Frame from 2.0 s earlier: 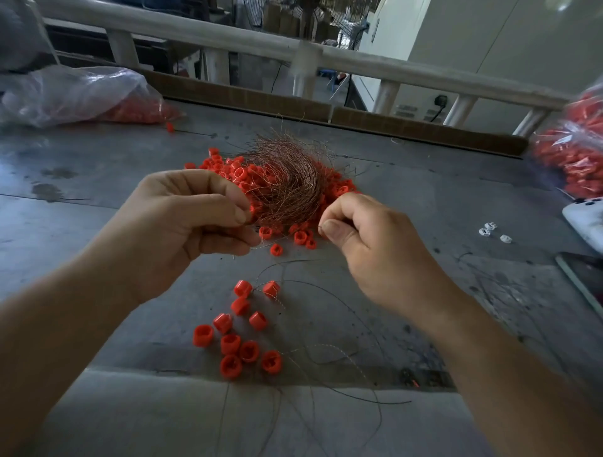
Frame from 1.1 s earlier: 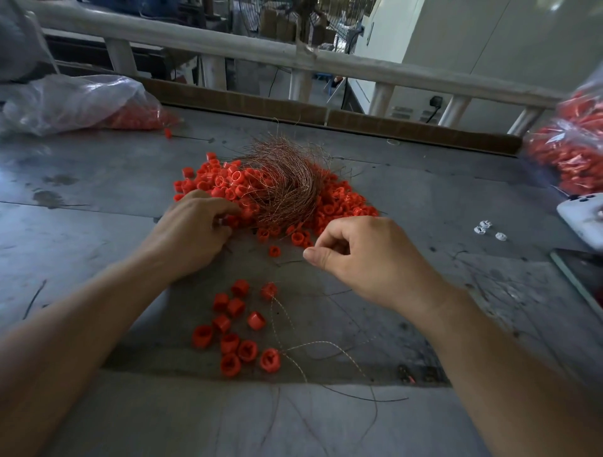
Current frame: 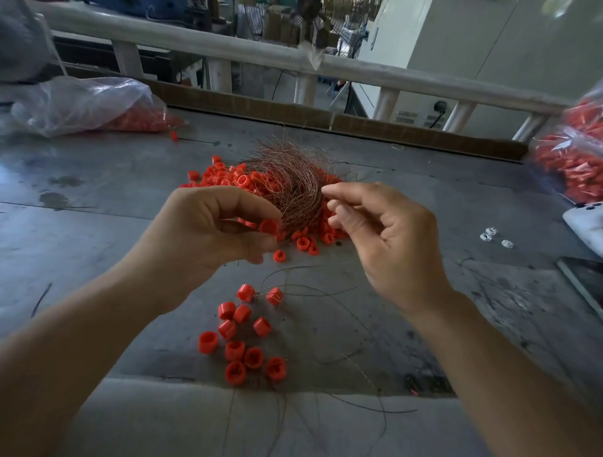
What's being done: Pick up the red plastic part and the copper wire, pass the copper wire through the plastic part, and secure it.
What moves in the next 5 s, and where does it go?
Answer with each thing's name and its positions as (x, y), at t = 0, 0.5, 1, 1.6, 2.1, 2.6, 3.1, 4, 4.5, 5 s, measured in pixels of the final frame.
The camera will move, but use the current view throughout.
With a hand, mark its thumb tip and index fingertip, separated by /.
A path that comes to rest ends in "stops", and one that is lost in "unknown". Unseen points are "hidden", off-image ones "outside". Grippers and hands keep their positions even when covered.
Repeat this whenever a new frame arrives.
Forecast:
red plastic cap: (269, 228) (281, 230) (287, 231) (293, 227) (293, 225) (293, 233) (289, 230) (290, 233) (289, 236) (290, 238)
copper wire strand: (334, 202) (316, 218) (302, 231) (309, 230) (310, 230) (303, 252) (302, 260) (303, 266) (303, 270) (303, 274)
small red plastic insert: hidden hidden hidden hidden hidden hidden hidden (354, 209) (329, 221) (317, 226)
left hand: (273, 255)/(288, 223) (280, 263)/(299, 227) (294, 262)/(305, 228) (298, 276)/(306, 221) (282, 244)/(303, 216) (281, 249)/(308, 228) (277, 248)/(302, 226) (282, 248)/(302, 229) (281, 254)/(304, 233) (285, 257)/(308, 234)
right hand: (335, 200)/(322, 180) (323, 211)/(314, 208) (300, 231)/(300, 239) (308, 231)/(308, 244) (311, 232)/(302, 237) (283, 258)/(315, 231) (358, 215)/(360, 224) (352, 211)/(339, 198) (325, 217)/(322, 214) (318, 238)/(308, 219)

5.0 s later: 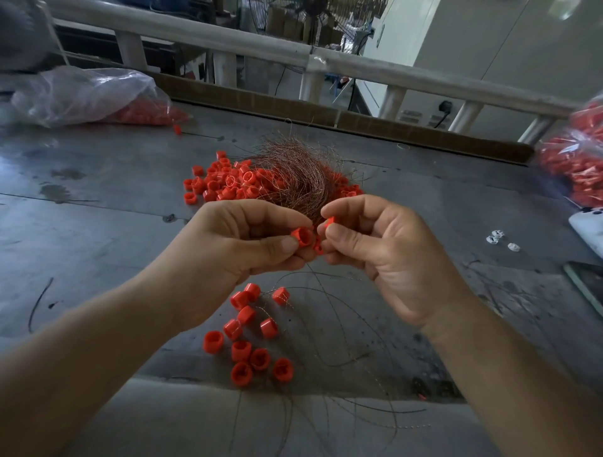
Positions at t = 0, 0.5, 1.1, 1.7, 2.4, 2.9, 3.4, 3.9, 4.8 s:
red plastic cap: (301, 236) (299, 239) (301, 248) (306, 246) (301, 259) (300, 258) (261, 211) (258, 248) (255, 296)
copper wire strand: (315, 273) (310, 280) (311, 288) (314, 291) hidden hidden (296, 252) (305, 273) (288, 358)
small red plastic insert: (329, 224) (307, 239) (305, 249) (307, 248) hidden hidden hidden hidden hidden
left hand: (296, 256)/(319, 233) (294, 260)/(317, 233) (296, 267)/(321, 244) (307, 261)/(323, 248) (323, 281)/(328, 219) (327, 271)/(328, 202) (254, 203)/(289, 187) (283, 263)/(290, 243) (199, 210)/(199, 184)
right hand: (330, 237)/(319, 217) (297, 252)/(296, 223) (291, 261)/(294, 235) (292, 258)/(304, 238) (281, 261)/(287, 266) (279, 266)/(283, 269) (296, 247)/(292, 250) (306, 274)/(310, 278) (312, 249)/(324, 262)

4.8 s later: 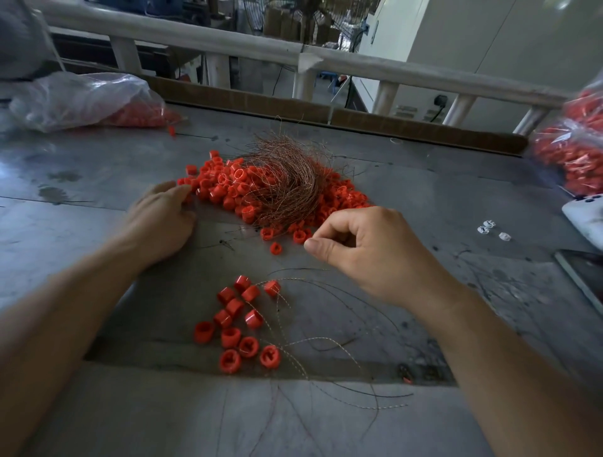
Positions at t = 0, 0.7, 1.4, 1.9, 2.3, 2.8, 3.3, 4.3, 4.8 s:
red plastic cap: (187, 196) (262, 233) (260, 239) (257, 238) (255, 237) (252, 235) (250, 228) (248, 212) (256, 215)
copper wire strand: hidden hidden hidden (299, 200) (294, 205) (268, 220) (267, 235) (290, 211) (283, 222)
left hand: (192, 208)/(191, 183) (275, 245)/(280, 234) (273, 249)/(279, 239) (260, 225)/(271, 195) (259, 230)/(274, 229) (264, 224)/(267, 235) (261, 245)/(263, 250) (259, 244)/(274, 209) (263, 247)/(284, 217)
right hand: (297, 240)/(308, 253) (315, 230)/(312, 214) (297, 220)/(294, 206) (304, 198)/(301, 194) (301, 200)/(297, 198) (278, 215)/(273, 212) (269, 229)/(269, 230) (295, 209)/(292, 209) (283, 217)/(281, 219)

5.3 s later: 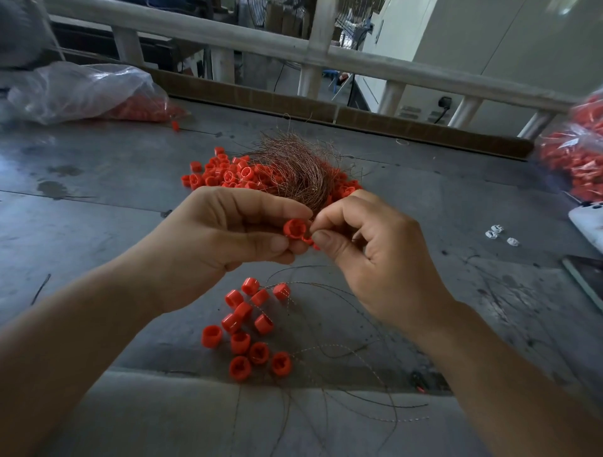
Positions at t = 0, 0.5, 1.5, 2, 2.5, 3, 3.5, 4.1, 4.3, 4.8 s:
red plastic cap: (296, 229) (299, 227) (297, 230) (292, 226) (293, 228) (296, 237) (295, 240) (288, 231) (286, 232) (284, 235)
copper wire strand: (311, 232) (314, 232) (324, 251) (332, 267) (332, 266) (333, 261) (328, 265) (308, 264) (302, 263) hidden
small red plastic insert: hidden hidden hidden hidden hidden (368, 198) (329, 218) (305, 228) (299, 229) (292, 234)
left hand: (294, 259)/(317, 218) (280, 249)/(319, 216) (282, 248)/(314, 223) (278, 248)/(312, 220) (278, 249)/(312, 221) (294, 279)/(318, 230) (284, 259)/(316, 235) (283, 249)/(308, 230) (281, 248)/(305, 225) (282, 249)/(303, 233)
right hand: (310, 230)/(307, 232) (312, 231)/(309, 233) (313, 230)/(332, 222) (346, 229)/(333, 216) (335, 235)/(337, 234) (362, 209)/(365, 191) (326, 231)/(323, 217) (297, 233)/(295, 213) (291, 238)/(292, 216) (288, 239)/(287, 213)

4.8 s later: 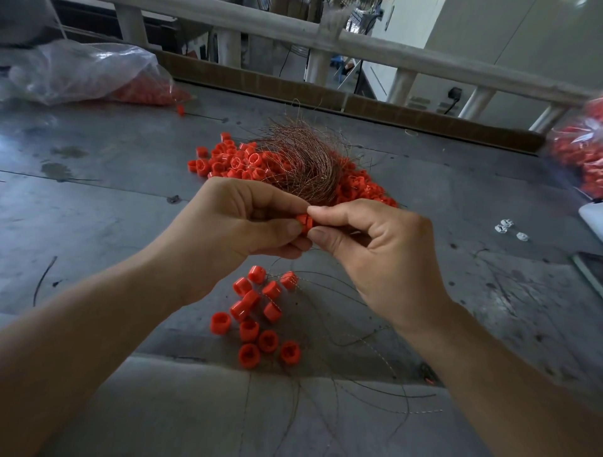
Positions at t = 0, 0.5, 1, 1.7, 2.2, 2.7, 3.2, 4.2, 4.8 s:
red plastic cap: (302, 222) (306, 227) (306, 228) (311, 240) (297, 228) (281, 214) (274, 242) (262, 286) (262, 286)
copper wire strand: hidden hidden hidden hidden hidden (318, 225) (311, 253) (350, 305) (350, 305)
left hand: (301, 237)/(323, 221) (303, 246)/(326, 224) (302, 246)/(328, 226) (337, 262)/(335, 180) (323, 252)/(332, 188) (298, 225)/(318, 189) (278, 260)/(288, 237) (223, 197)/(237, 180) (238, 201)/(241, 195)
right hand: (305, 227)/(304, 201) (305, 233)/(305, 210) (303, 235)/(302, 209) (306, 242)/(294, 237) (289, 245)/(287, 241) (315, 219)/(312, 224) (311, 248)/(315, 258) (339, 213)/(344, 233) (344, 223)/(349, 237)

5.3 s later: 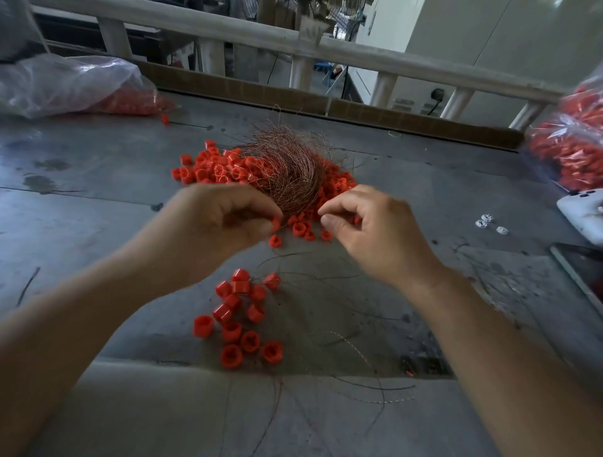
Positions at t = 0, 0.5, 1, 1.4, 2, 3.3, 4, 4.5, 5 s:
red plastic cap: (275, 223) (293, 283) (264, 207) (266, 215) (272, 215) (278, 207) (279, 217) (273, 208) (280, 219)
copper wire strand: hidden hidden (322, 200) (311, 199) (293, 210) (296, 212) (295, 239) (317, 252) (323, 254)
small red plastic insert: hidden hidden (322, 232) (322, 232) (322, 232) (322, 232) (322, 232) (322, 232) (344, 199)
left hand: (276, 234)/(289, 223) (296, 287)/(315, 268) (257, 221)/(277, 194) (270, 241)/(282, 207) (277, 245)/(297, 202) (264, 225)/(292, 194) (266, 234)/(290, 214) (260, 228)/(284, 205) (268, 236)/(294, 215)
right hand: (320, 213)/(316, 212) (298, 231)/(288, 226) (325, 200)/(321, 193) (319, 196)/(318, 197) (292, 209)/(297, 214) (295, 212)/(289, 214) (271, 244)/(297, 216) (325, 222)/(319, 211) (340, 196)/(338, 192)

